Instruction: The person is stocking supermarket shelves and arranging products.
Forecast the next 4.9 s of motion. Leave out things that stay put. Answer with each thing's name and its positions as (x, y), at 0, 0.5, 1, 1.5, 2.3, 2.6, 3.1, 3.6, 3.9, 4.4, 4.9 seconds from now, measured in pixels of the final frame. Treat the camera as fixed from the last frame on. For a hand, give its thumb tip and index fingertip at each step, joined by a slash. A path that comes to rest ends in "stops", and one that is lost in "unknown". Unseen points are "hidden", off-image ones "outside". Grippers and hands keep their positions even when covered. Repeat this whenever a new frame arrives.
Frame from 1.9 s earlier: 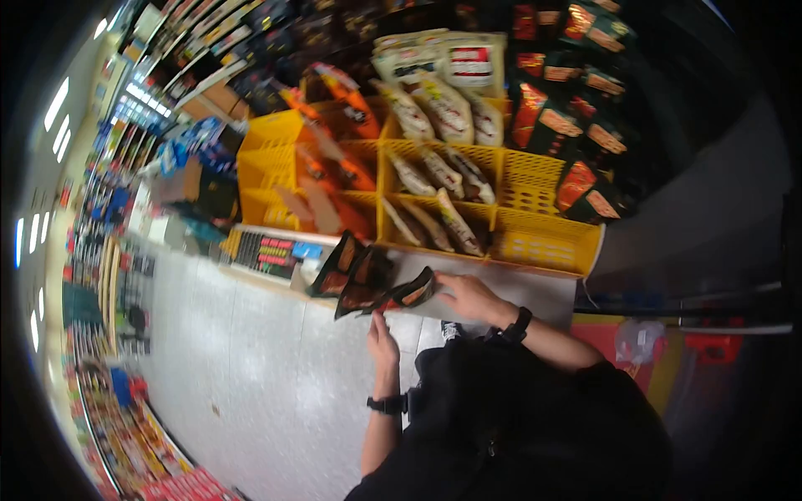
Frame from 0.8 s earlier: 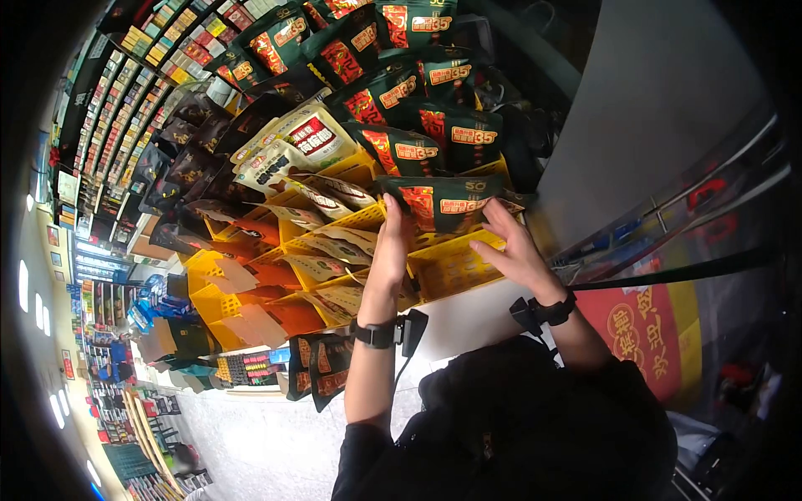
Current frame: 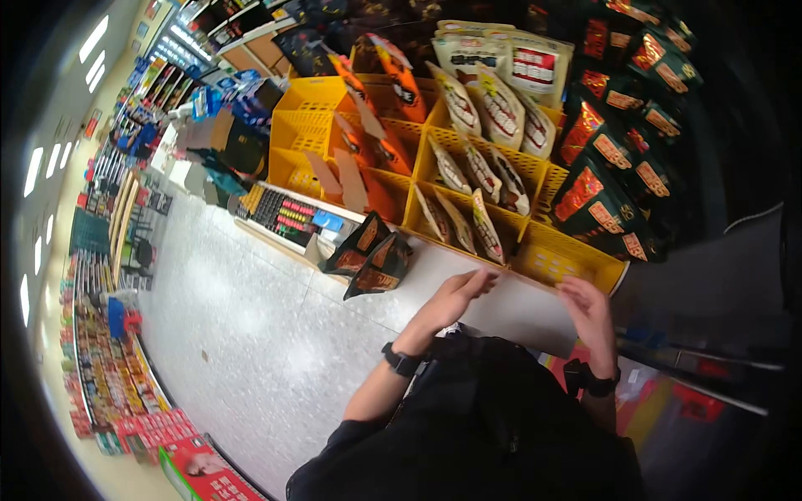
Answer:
dark green snack pouch: (382, 267) (382, 267) (376, 278) (498, 254) (590, 278) (583, 266) stops
dark green snack pouch: (356, 247) (356, 247) (356, 247) (356, 247) (356, 247) (356, 247) (356, 247) (356, 250) (348, 267) (528, 306) (572, 270)
left hand: (484, 266)/(494, 274) (365, 295)/(356, 293) (336, 295)/(355, 299) (440, 246)/(436, 218) (587, 227)/(589, 227) (558, 233)/(555, 228) (354, 284)/(372, 286) (324, 273)/(335, 261) (310, 285)/(315, 266) (462, 262)/(484, 248) (549, 209)/(545, 213)
right hand: (562, 292)/(565, 274) (406, 277)/(409, 229) (413, 276)/(408, 237) (578, 299)/(586, 263) (601, 327)/(627, 307) (616, 324)/(629, 313) (439, 291)/(438, 261) (381, 242)/(384, 206) (393, 262)/(386, 236) (577, 332)/(578, 319) (594, 304)/(595, 290)

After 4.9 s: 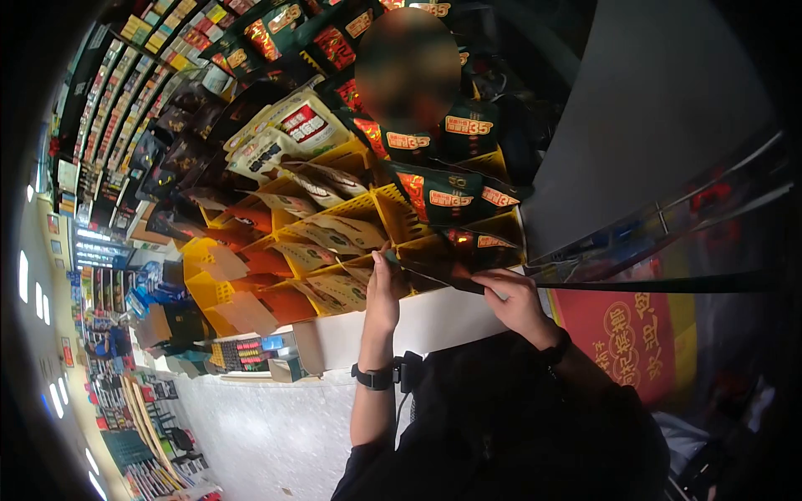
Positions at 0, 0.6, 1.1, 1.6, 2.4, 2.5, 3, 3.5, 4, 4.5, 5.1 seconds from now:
dark green snack pouch: (432, 194) (436, 194) (424, 202) (410, 208) (410, 208) (410, 208) (410, 208) (410, 208) (410, 208) (410, 208) hidden
dark green snack pouch: (479, 244) (479, 244) (479, 244) (471, 241) (480, 253) (478, 253) (445, 273) (445, 273) (445, 273) hidden hidden
dark green snack pouch: (439, 274) (428, 259) (428, 259) (428, 259) (434, 264) (435, 266) (393, 299) (393, 299) (393, 299) (393, 299) hidden
left hand: (371, 249)/(391, 240) (382, 173)/(375, 166) (371, 158)/(378, 162) (379, 192)/(363, 188) (417, 259)/(421, 252) (415, 260)/(419, 252) (368, 336)/(366, 334) (335, 376)/(339, 377) (367, 396)/(357, 388) (315, 426)/(311, 419) (263, 439)/(268, 438)
right hand: (486, 284)/(477, 273) (476, 216)/(490, 190) (463, 211)/(466, 210) (491, 233)/(495, 218) (517, 252)/(521, 241) (514, 256)/(517, 244) (454, 296)/(455, 289) (436, 315)/(434, 301) (418, 350)/(416, 345) (317, 383)/(314, 378) (246, 409)/(244, 405)

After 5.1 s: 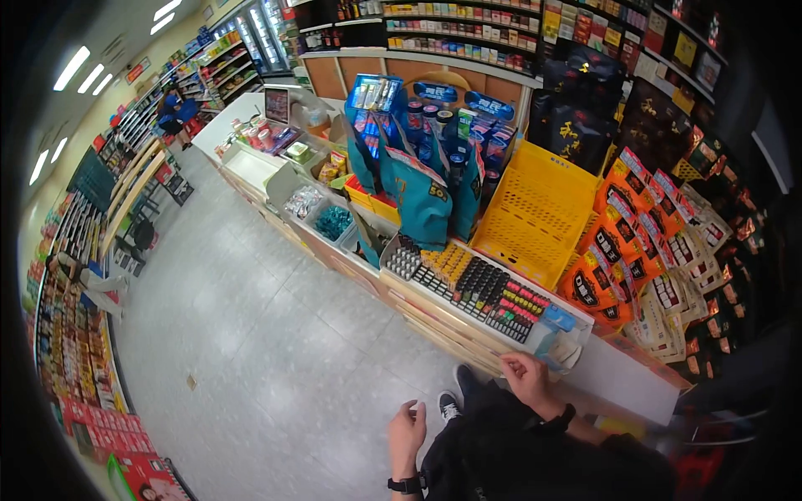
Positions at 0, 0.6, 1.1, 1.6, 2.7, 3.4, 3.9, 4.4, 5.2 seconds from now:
teal snack pouch: (469, 198) (469, 198) (475, 186) (522, 176) (580, 157) stops
teal snack pouch: (420, 200) (420, 200) (420, 200) (420, 200) (420, 200) (420, 200) (418, 205) (499, 191) (552, 149)
left hand: (423, 402)/(414, 401) (470, 276)/(468, 270) (470, 236)/(464, 219) (500, 220)/(498, 194) (576, 164)/(566, 165) (547, 202)/(552, 209) (420, 236)/(423, 243) (489, 220)/(489, 215) (542, 148)/(531, 158)
right hand: (504, 362)/(505, 356) (482, 225)/(494, 209) (472, 190)/(482, 190) (529, 191)/(535, 193) (595, 169)/(596, 171) (577, 166)/(589, 159) (440, 203)/(447, 199) (544, 198)/(544, 193) (576, 160)/(578, 158)

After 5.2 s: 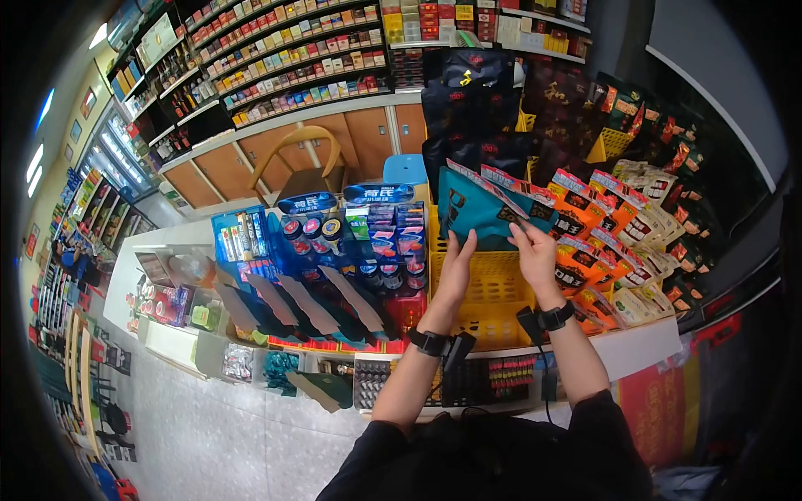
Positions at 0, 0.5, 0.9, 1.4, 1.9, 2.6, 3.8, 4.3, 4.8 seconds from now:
teal snack pouch: (474, 210) (454, 218) (466, 208) stops
teal snack pouch: (357, 304) (357, 304) (357, 304) (394, 323) (516, 275) (516, 272) (524, 271) stops
teal snack pouch: (320, 309) (320, 309) (320, 309) (320, 309) (320, 309) (320, 309) (400, 306) (477, 265) (463, 275)
left hand: (470, 229)/(453, 231) (470, 249)/(456, 243) (425, 351)/(434, 348) (393, 353)/(390, 345) (495, 288)/(489, 275) (503, 283)/(497, 279) (384, 347)/(384, 324) (465, 295)/(455, 281) (461, 292)/(452, 278)
right hand: (513, 223)/(512, 214) (497, 236)/(506, 221) (410, 338)/(422, 301) (431, 314)/(429, 309) (557, 287)/(555, 274) (547, 288)/(554, 276) (447, 324)/(447, 314) (513, 285)/(515, 276) (496, 288)/(499, 282)

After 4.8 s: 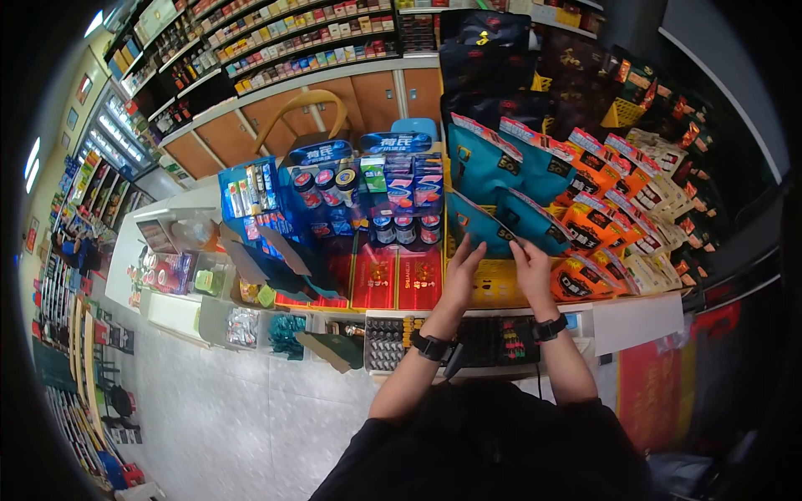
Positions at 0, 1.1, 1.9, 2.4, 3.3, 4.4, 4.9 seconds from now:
teal snack pouch: (481, 227) (504, 222) (504, 222) (504, 222) (500, 227) (485, 222) (485, 222)
left hand: (481, 241)/(469, 230) (526, 126)/(524, 114) (465, 144)/(470, 134) (510, 183)/(513, 173) (478, 194)/(478, 184) (330, 366)/(352, 378) (300, 379)/(327, 370)
right hand: (515, 240)/(516, 235) (585, 174)/(587, 167) (522, 169)/(519, 162) (573, 238)/(579, 227) (533, 248)/(539, 235) (375, 370)/(372, 349) (340, 357)/(349, 358)

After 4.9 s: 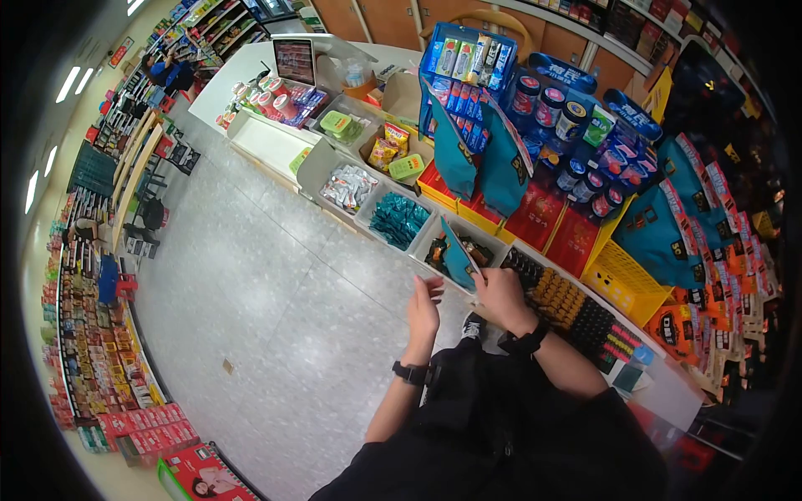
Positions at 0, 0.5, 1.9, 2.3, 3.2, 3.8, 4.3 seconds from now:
teal snack pouch: (459, 259) (553, 264) (666, 303) stops
teal snack pouch: (504, 163) (504, 163) (504, 163) (504, 163) (612, 222) (641, 287) (631, 286)
left hand: (416, 273)/(442, 277) (452, 269)/(464, 263) (644, 266)/(639, 273) (551, 244)/(563, 248) (544, 231)/(549, 223) (632, 266)/(632, 267) (625, 262)/(625, 267)
right hand: (475, 272)/(481, 277) (586, 296)/(585, 297) (681, 335)/(693, 326) (615, 275)/(625, 258) (640, 268)/(638, 276) (660, 322)/(656, 327) (646, 322)/(648, 323)

